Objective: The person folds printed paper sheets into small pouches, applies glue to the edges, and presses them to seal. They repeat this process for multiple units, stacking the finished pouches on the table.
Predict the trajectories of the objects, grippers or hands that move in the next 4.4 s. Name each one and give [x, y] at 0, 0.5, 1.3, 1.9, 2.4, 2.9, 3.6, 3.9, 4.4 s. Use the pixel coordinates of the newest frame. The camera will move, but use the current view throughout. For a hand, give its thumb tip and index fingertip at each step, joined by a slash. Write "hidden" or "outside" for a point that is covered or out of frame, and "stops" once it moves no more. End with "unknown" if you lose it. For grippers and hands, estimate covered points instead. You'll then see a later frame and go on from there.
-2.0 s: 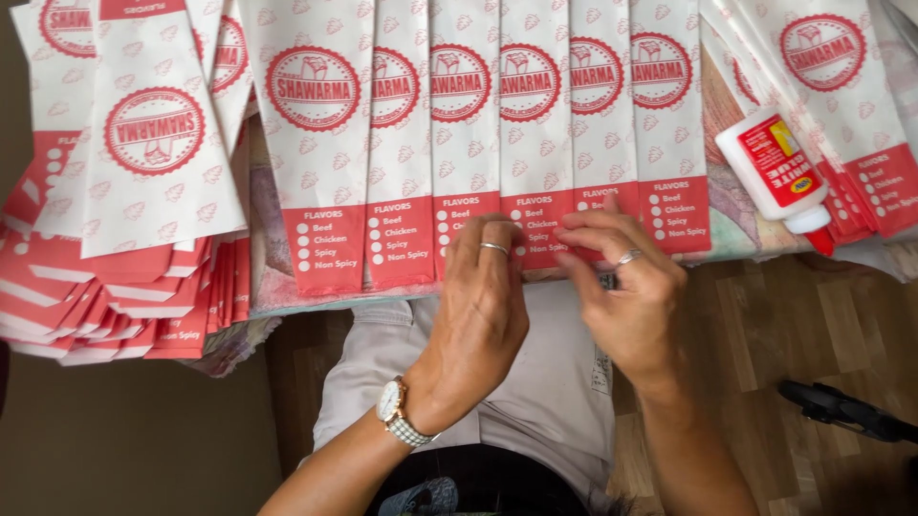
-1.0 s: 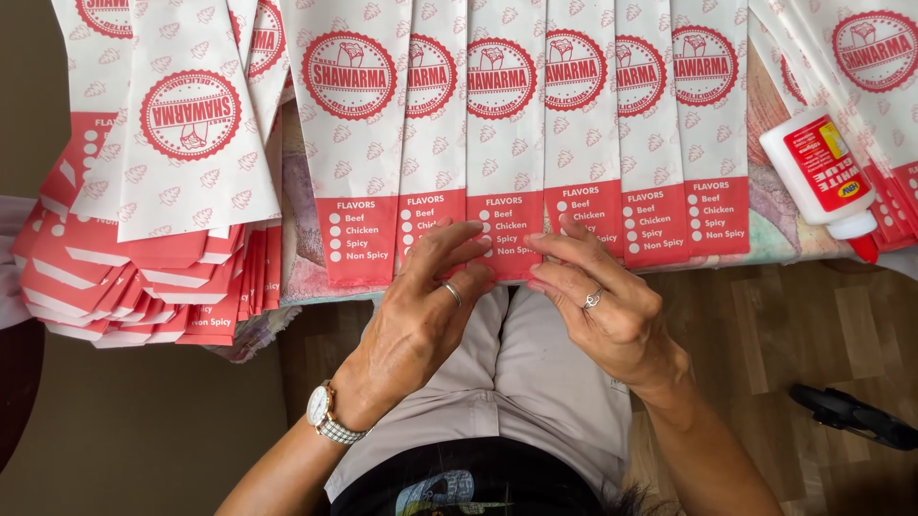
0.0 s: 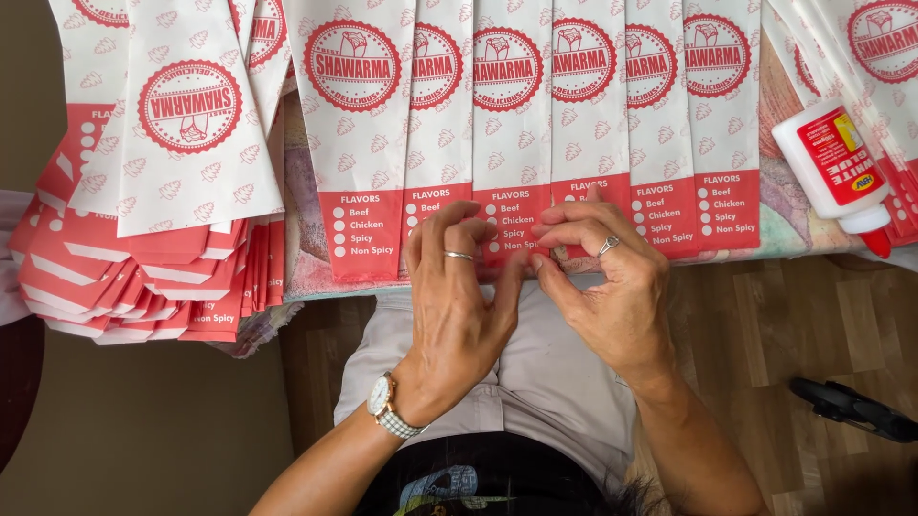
red and white shawarma pouch: [356, 109] [356, 109] [356, 109] [356, 109] [356, 109] [356, 109] [356, 109] [387, 110] [343, 103]
red and white shawarma pouch: [439, 109] [439, 109] [439, 105] [443, 108] [445, 108] [444, 106] [454, 157] [442, 108] [442, 108]
left hand: [503, 252]/[494, 241] [488, 249]/[492, 238] [417, 277]/[420, 251] [411, 272]/[413, 273] [421, 255]/[403, 264] [409, 251]/[395, 236] [399, 293]/[373, 268] [328, 288]/[345, 236] [331, 281]/[332, 247]
right hand: [530, 249]/[539, 244] [523, 243]/[537, 235] [478, 264]/[468, 257] [465, 267]/[466, 265] [459, 251]/[471, 261] [460, 246]/[462, 243] [463, 243]/[451, 236] [482, 245]/[451, 232] [381, 282]/[382, 249]

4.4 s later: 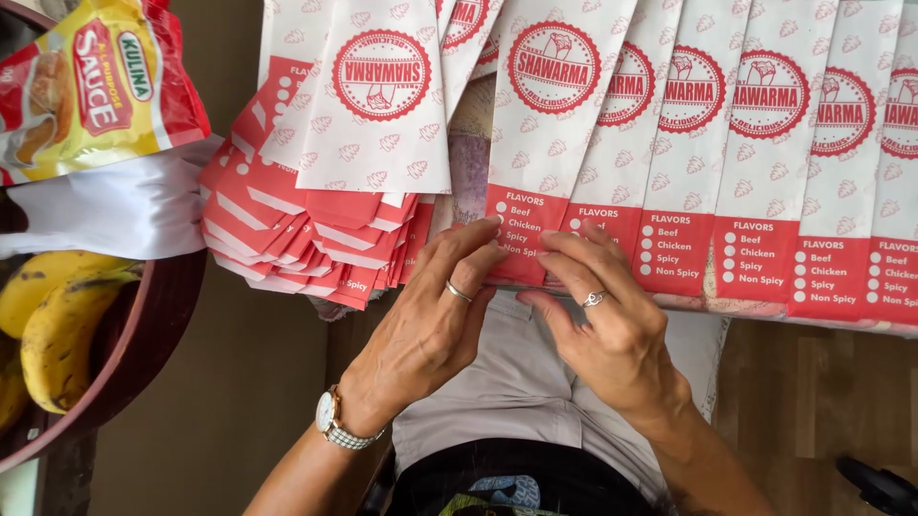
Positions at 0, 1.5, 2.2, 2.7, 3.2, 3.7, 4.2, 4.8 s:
red and white shawarma pouch: [546, 109] [537, 115] [528, 121] [531, 120] [564, 125] [726, 165] [722, 137] hidden
bunch of shawarma pouches: hidden hidden hidden hidden hidden hidden [787, 148] [801, 164]
left hand: [484, 280]/[504, 249] [476, 268]/[471, 274] [476, 265]/[460, 257] [482, 263]/[454, 247] [472, 258]/[474, 245] [561, 232]/[559, 198] [723, 213]/[660, 118] [823, 196]/[718, 128]
right hand: [521, 289]/[538, 258] [538, 271]/[548, 280] [531, 266]/[539, 261] [542, 267]/[541, 263] [561, 279]/[547, 265] [749, 317]/[759, 299] [812, 272]/[874, 223] [793, 207]/[872, 145]

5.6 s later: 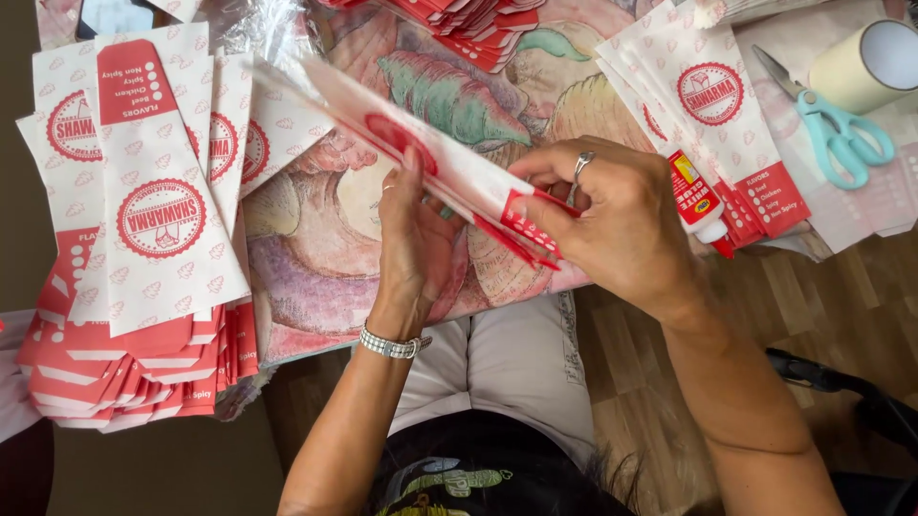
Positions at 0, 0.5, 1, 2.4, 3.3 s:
bunch of shawarma pouches: [423, 165] [418, 174] [426, 178] [480, 259] [479, 258]
left hand: [413, 156]/[432, 148] [447, 161]/[448, 169] [449, 167]/[443, 160] [429, 278]/[362, 186] [421, 267]/[361, 184]
right hand: [513, 203]/[517, 169] [519, 225]/[517, 205] [552, 229]/[554, 178] [628, 279]/[650, 242] [620, 264]/[630, 255]

